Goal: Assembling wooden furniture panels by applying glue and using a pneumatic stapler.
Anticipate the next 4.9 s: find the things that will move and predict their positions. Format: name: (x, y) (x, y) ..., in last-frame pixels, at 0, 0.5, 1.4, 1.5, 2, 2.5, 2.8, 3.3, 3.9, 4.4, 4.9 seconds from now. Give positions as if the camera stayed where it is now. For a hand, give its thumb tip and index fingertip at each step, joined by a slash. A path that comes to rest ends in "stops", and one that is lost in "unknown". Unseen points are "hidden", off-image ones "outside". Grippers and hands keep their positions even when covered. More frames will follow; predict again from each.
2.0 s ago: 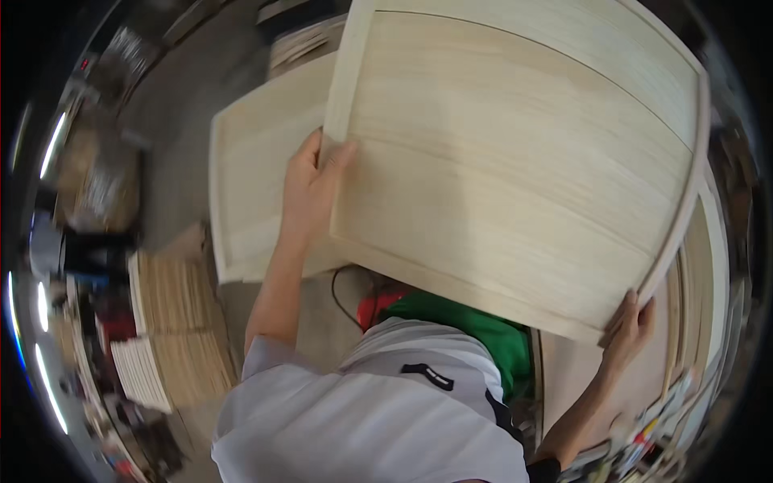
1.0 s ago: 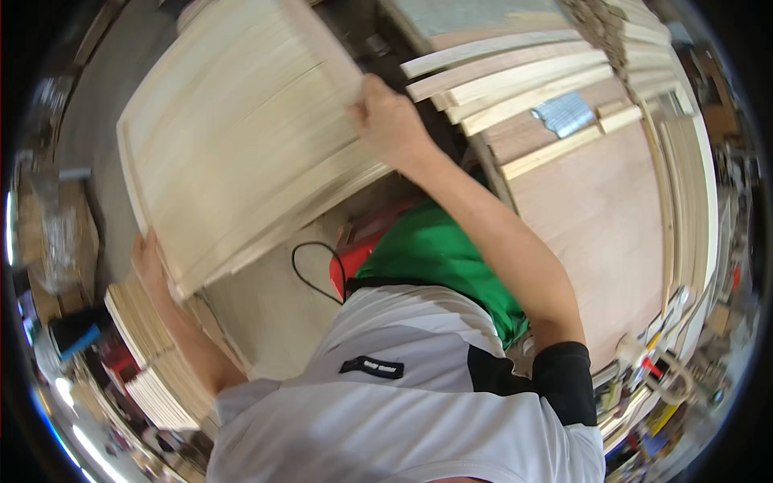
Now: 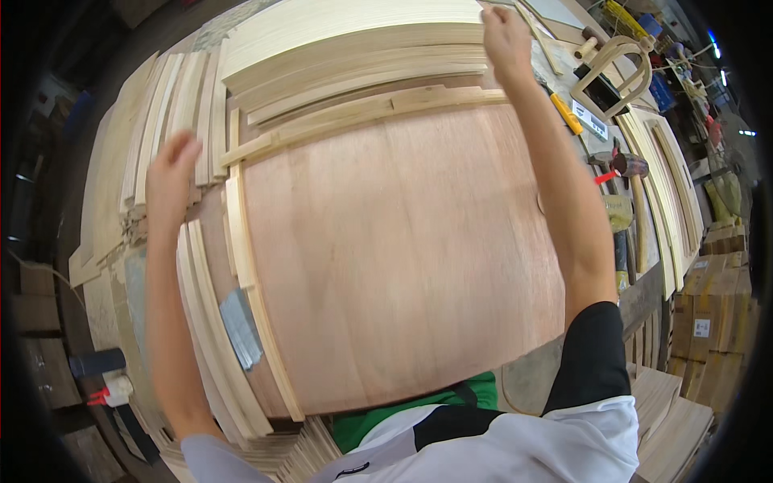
wide pale wooden board: (350, 22) (351, 24) (362, 170) (369, 163) (369, 144) (399, 256) (397, 228) (412, 317) (412, 318) (406, 319) (406, 319)
wide pale wooden board: hidden hidden hidden hidden hidden (401, 275) (399, 247) (376, 238) stops
left hand: (196, 144)/(187, 133) (236, 62)/(225, 76) (250, 236)/(244, 220) (252, 229)/(248, 216) (246, 206)/(244, 198) (268, 331)/(256, 309) (271, 304)/(261, 284) (300, 389)/(277, 367) (317, 396)/(294, 378) (332, 328)/(310, 296) (346, 248)/(308, 211)
right hand: (484, 8)/(490, 10) (479, 21)/(488, 26) (527, 158)/(534, 147) (525, 154)/(530, 143) (509, 138)/(514, 126) (550, 254)/(556, 233) (531, 233)/(538, 213) (566, 298)/(571, 281) (551, 314)/(556, 300) (556, 251)/(561, 231) (503, 166)/(509, 145)

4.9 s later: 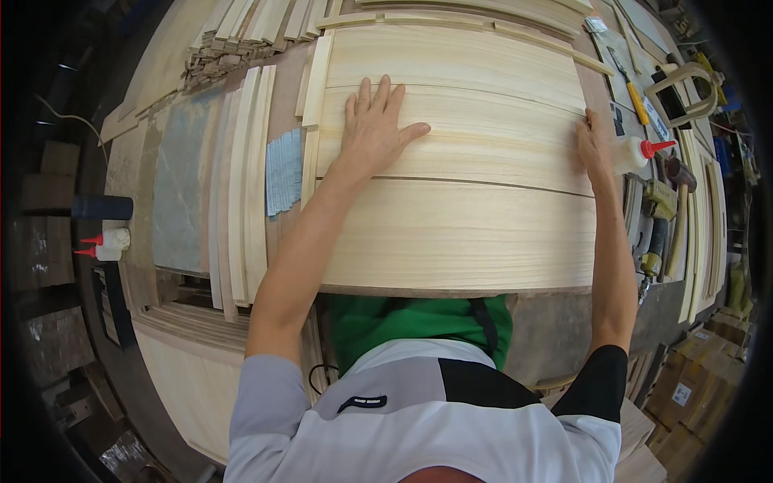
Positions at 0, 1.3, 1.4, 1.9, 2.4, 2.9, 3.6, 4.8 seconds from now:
white glue bottle with red nozzle: (630, 153) (629, 146) (638, 144) (438, 244) (468, 180) (345, 224) (323, 238) (353, 104)
left hand: (424, 128)/(397, 87) (454, 315)/(460, 297) (456, 314)/(459, 295) (444, 249)/(434, 208) (455, 293)/(464, 248) (455, 283)/(453, 247) (450, 276)/(440, 258) (452, 289)/(456, 249)
right hand: (578, 122)/(587, 110) (615, 145)/(628, 139) (624, 151)/(634, 145) (473, 257)/(493, 187) (524, 180)/(500, 127) (386, 220)/(388, 160) (361, 240)/(365, 180) (367, 92)/(369, 74)

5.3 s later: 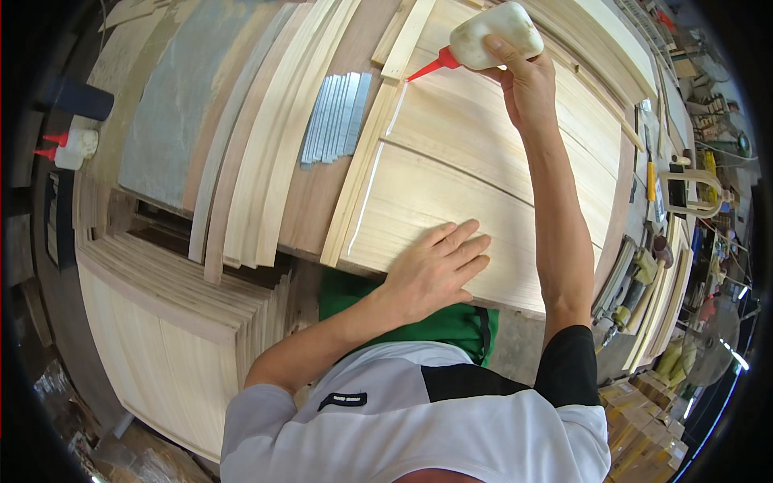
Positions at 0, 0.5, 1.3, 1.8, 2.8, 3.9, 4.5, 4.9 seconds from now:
white glue bottle with red nozzle: (489, 39) (496, 0) outside (556, 31) (648, 138) (649, 219) (644, 257) (630, 295)
left hand: (465, 298)/(486, 260) (464, 301)/(485, 263) (462, 306)/(478, 270) (454, 304)/(473, 268) (431, 302)/(448, 264) (443, 286)/(460, 249) unknown
right hand: (493, 36)/(492, 17) outside outside (570, 18)/(580, 15) (659, 133)/(667, 133) (655, 213)/(661, 210) (647, 255)/(649, 249) (636, 293)/(638, 286)

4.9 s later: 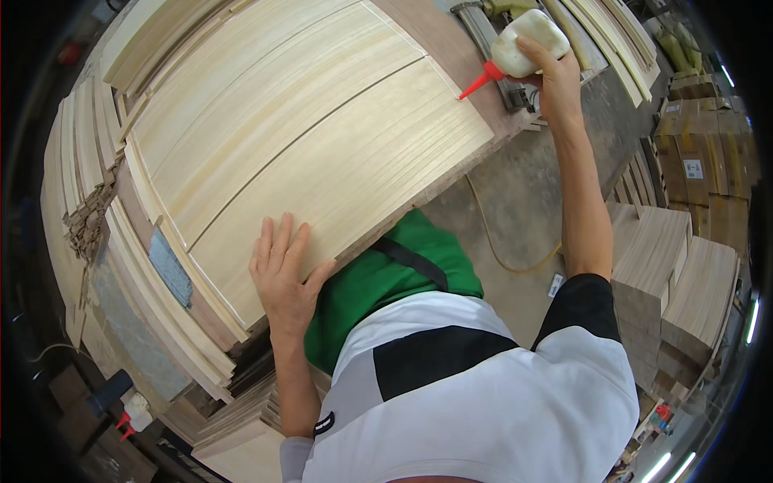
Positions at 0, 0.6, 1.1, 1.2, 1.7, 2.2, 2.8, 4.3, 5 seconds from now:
white glue bottle with red nozzle: (525, 46) (556, 87) (282, 224) (269, 233) (299, 215) (481, 137) (604, 103) outside outside
left hand: (326, 264)/(303, 227) (315, 264)/(292, 227) (237, 207)/(247, 183) (239, 205)/(249, 180) (239, 204)/(248, 182) (234, 210)/(243, 189) (239, 235)/(237, 213) (117, 208)/(109, 205) (103, 195)/(107, 194)
right hand: (522, 38)/(524, 28) (567, 87)/(560, 68) (273, 262)/(264, 208) (258, 275)/(251, 223) (287, 255)/(286, 200) (484, 151)/(488, 108) (614, 102)/(603, 81) (389, 34)/(380, 17) (316, 50)/(317, 42)

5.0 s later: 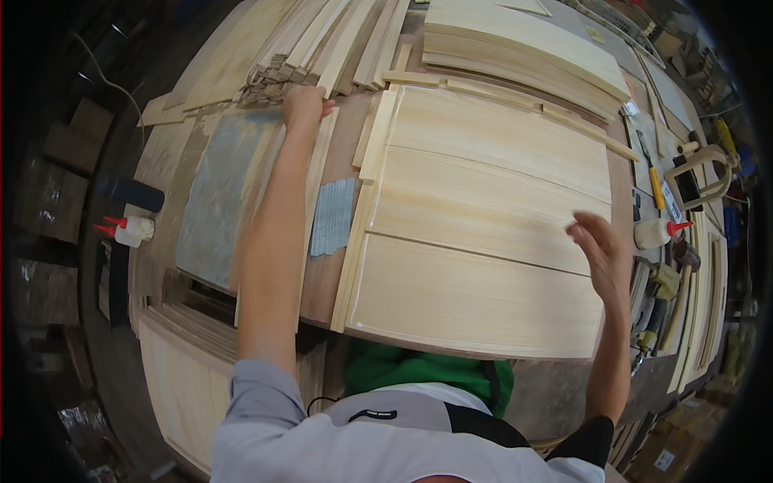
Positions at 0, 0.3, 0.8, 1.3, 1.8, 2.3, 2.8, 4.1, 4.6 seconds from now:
narrow wooden strip: (342, 42) (361, 142) (392, 213) (386, 212) (385, 210) (383, 211) (383, 207) (372, 204) (383, 208)
olive pneumatic stapler: (656, 296) (656, 296) (656, 296) (656, 296) (656, 296) (656, 296) (656, 296) (664, 300) (503, 91)
left hand: (323, 90)/(323, 92) (343, 240)/(346, 234) (374, 336)/(368, 307) (372, 333)/(360, 299) (373, 335)/(356, 299) (371, 334)/(363, 296) (402, 183)/(391, 151) (400, 125)/(392, 105) (407, 127)/(400, 109)
right hand: (576, 228)/(575, 217) (464, 119)/(459, 112) (407, 142)/(415, 133) (405, 141)/(413, 133) (408, 138)/(416, 139) (407, 138)/(418, 135) (427, 133)/(430, 128) (670, 298)/(670, 302) (494, 80)/(507, 86)

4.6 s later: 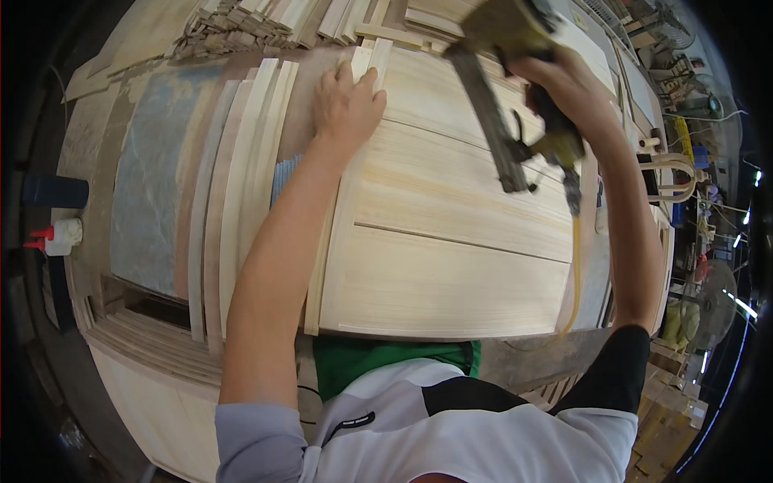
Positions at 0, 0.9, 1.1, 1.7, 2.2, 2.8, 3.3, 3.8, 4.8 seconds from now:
narrow wooden strip: (349, 184) (349, 189) (333, 200) (340, 244) (340, 222) (354, 189) (350, 189) (358, 189) (357, 199)
olive pneumatic stapler: (517, 75) (494, 110) (527, 208) (509, 344) (559, 326) (596, 321) (591, 314) stops
left hand: (381, 91)/(373, 68) (381, 91)/(375, 68) (380, 104)/(362, 69) (320, 317)/(344, 288) (321, 314)/(340, 283) (360, 218)/(367, 204) (356, 218)/(359, 210) (360, 223)/(367, 215) (349, 276)/(363, 245)
right hand: (518, 65)/(522, 71) (483, 71)/(487, 80) (548, 194)/(551, 188) (532, 333)/(539, 316) (565, 317)/(569, 313) (600, 311)/(600, 312) (595, 303)/(594, 304) stops

